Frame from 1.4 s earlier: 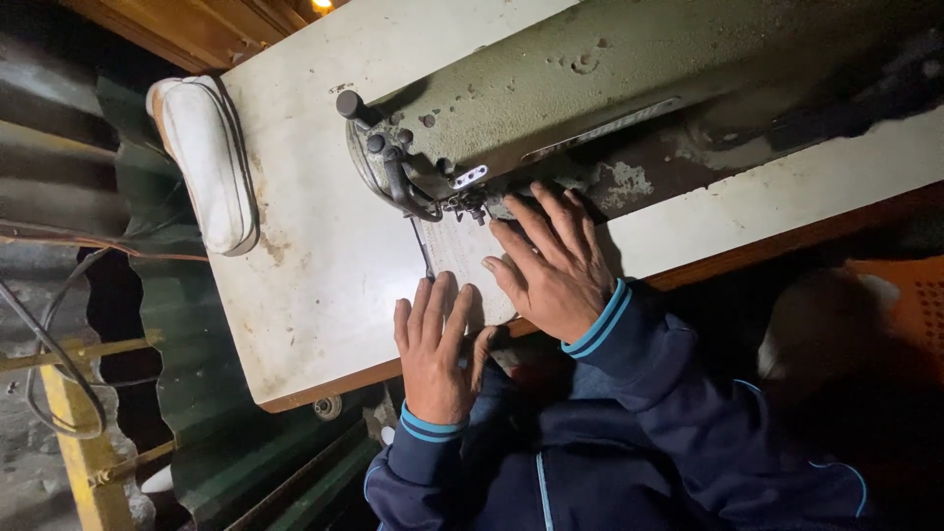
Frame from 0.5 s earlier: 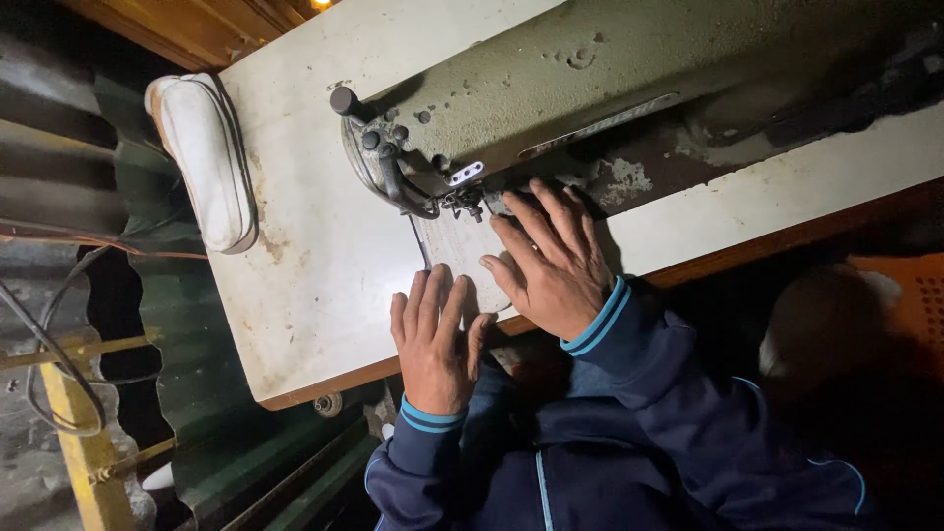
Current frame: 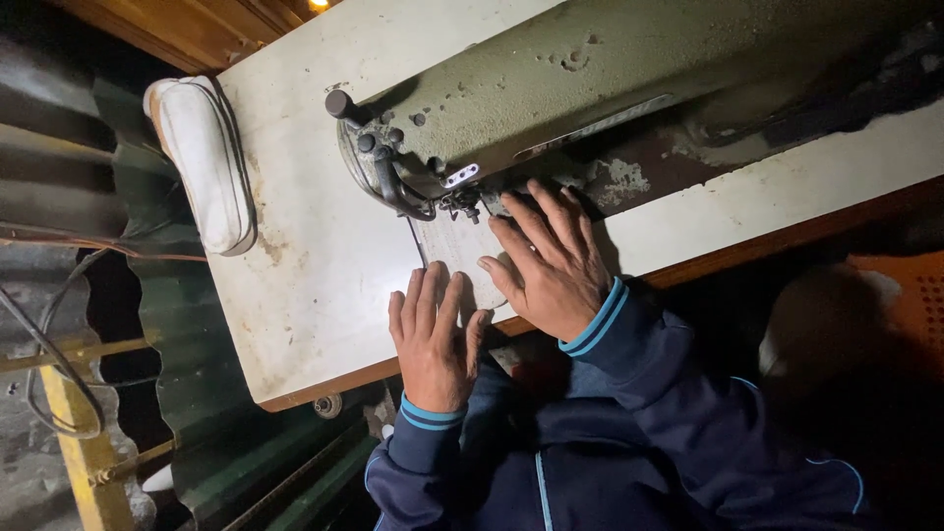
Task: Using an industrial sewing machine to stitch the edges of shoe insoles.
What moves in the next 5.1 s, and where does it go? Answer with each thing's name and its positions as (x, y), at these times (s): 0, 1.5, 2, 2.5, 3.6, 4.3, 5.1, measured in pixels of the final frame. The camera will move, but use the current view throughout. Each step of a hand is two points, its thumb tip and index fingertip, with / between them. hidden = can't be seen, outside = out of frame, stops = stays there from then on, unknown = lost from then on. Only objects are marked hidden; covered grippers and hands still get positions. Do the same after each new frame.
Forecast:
white shoe insole: (445, 226) (445, 217) (443, 214) (446, 207) (428, 164) (382, 216) (459, 255)
left hand: (484, 313)/(460, 276) (446, 462)/(452, 451) (467, 289)/(438, 257) (474, 269)/(435, 235) (425, 241)/(419, 206) (408, 239)/(389, 220) (522, 339)/(496, 302)

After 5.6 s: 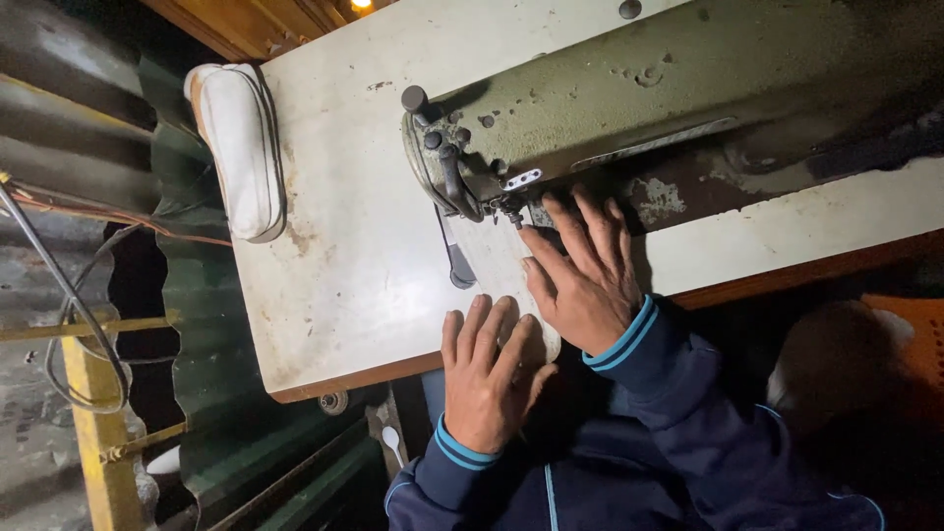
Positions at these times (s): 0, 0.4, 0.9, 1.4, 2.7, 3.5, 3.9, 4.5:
white shoe insole: (497, 258) (497, 254) (491, 246) (490, 236) (485, 220) (479, 192) (478, 171) (471, 162)
left hand: (555, 361)/(530, 318) (549, 353)/(528, 311) (536, 343)/(519, 302) (535, 333)/(519, 293) (514, 298)/(496, 267) (509, 281)/(471, 237) (505, 276)/(452, 202) (486, 270)/(454, 197)

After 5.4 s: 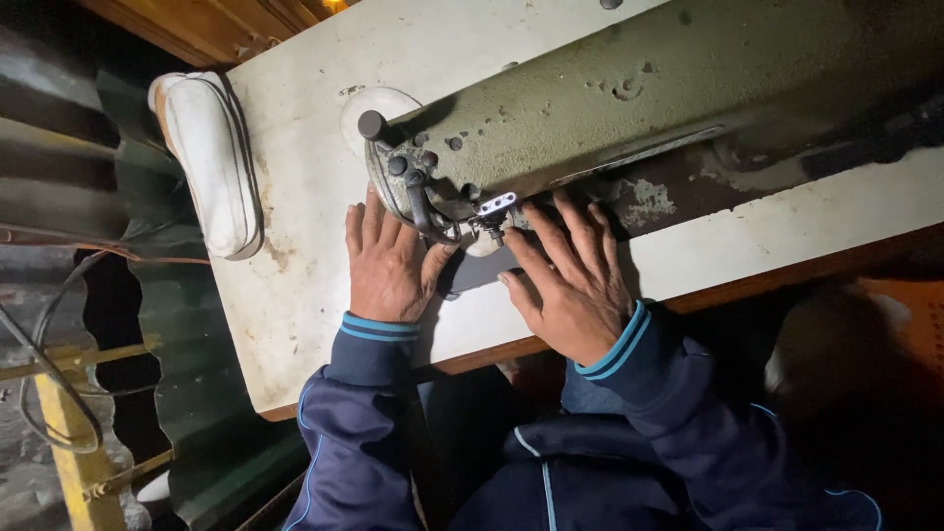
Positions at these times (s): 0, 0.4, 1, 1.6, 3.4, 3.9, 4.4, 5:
white shoe insole: (417, 174) (389, 193) (390, 230) (410, 258) (455, 290) (456, 279) (457, 281) (461, 268)
left hand: (455, 247)/(422, 193) (444, 251)/(416, 226) (393, 265)/(402, 233) (425, 300)/(411, 272) (500, 388)/(475, 361) (512, 376)/(488, 348) (519, 374)/(504, 354) (518, 362)/(501, 335)
right hand: (504, 270)/(507, 235) (502, 272)/(508, 236) (504, 273)/(510, 238) (535, 319)/(531, 287) (636, 486)/(625, 459) unknown

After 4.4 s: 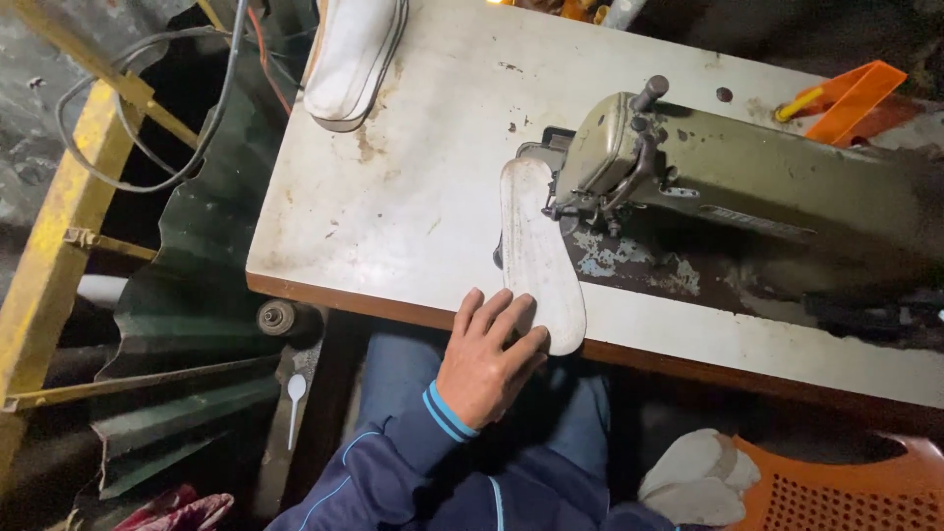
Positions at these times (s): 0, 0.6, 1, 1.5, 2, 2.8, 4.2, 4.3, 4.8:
white shoe insole: (538, 254) (545, 246) (553, 241) (553, 237) (556, 230) (561, 220) (566, 206) (567, 203) (574, 189)
left hand: (546, 354)/(545, 331) (547, 346)/(549, 316) (561, 340)/(558, 307) (559, 335)/(554, 301) (574, 327)/(563, 294) (561, 317)/(568, 289) (559, 288)/(557, 269) (558, 286)/(557, 268) (552, 280)/(554, 259)
right hand: (634, 478)/(614, 421) (614, 308)/(618, 293) (610, 308)/(614, 296) (610, 308)/(614, 296) (609, 307)/(614, 296) (613, 304)/(616, 298) (583, 277)/(592, 258) stops

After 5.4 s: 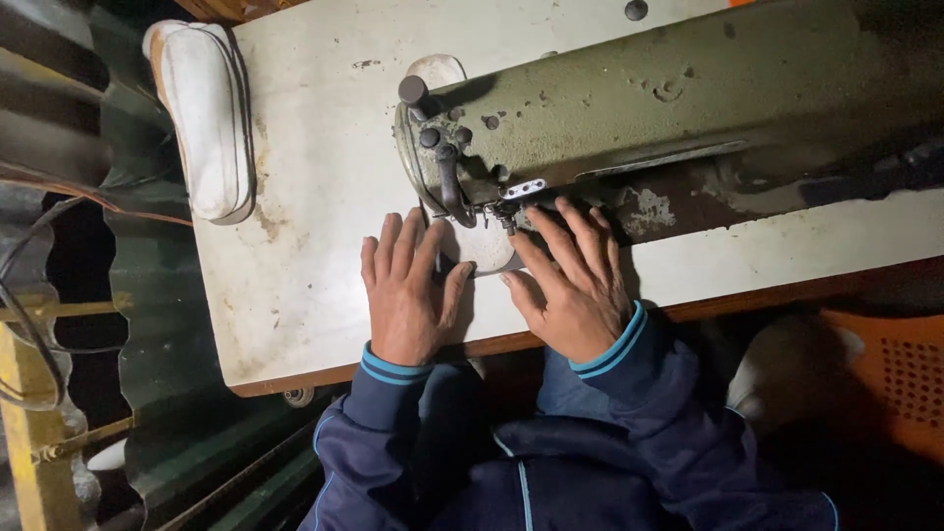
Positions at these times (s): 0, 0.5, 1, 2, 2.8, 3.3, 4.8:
white shoe insole: (462, 173) (459, 160) (463, 147) (447, 104) (441, 98) (431, 100) (381, 105)
left hand: (469, 266)/(441, 224) (468, 256)/(431, 217) (460, 242)/(423, 199) (441, 162)/(395, 124) (422, 160)/(397, 103) (433, 153)/(387, 101) (370, 135)/(370, 110)
right hand: (506, 270)/(513, 238) (507, 268)/(516, 232) (504, 266)/(514, 223) (504, 263)/(511, 232) (508, 261)/(513, 233) (568, 384)/(560, 373) (577, 350)/(611, 326)

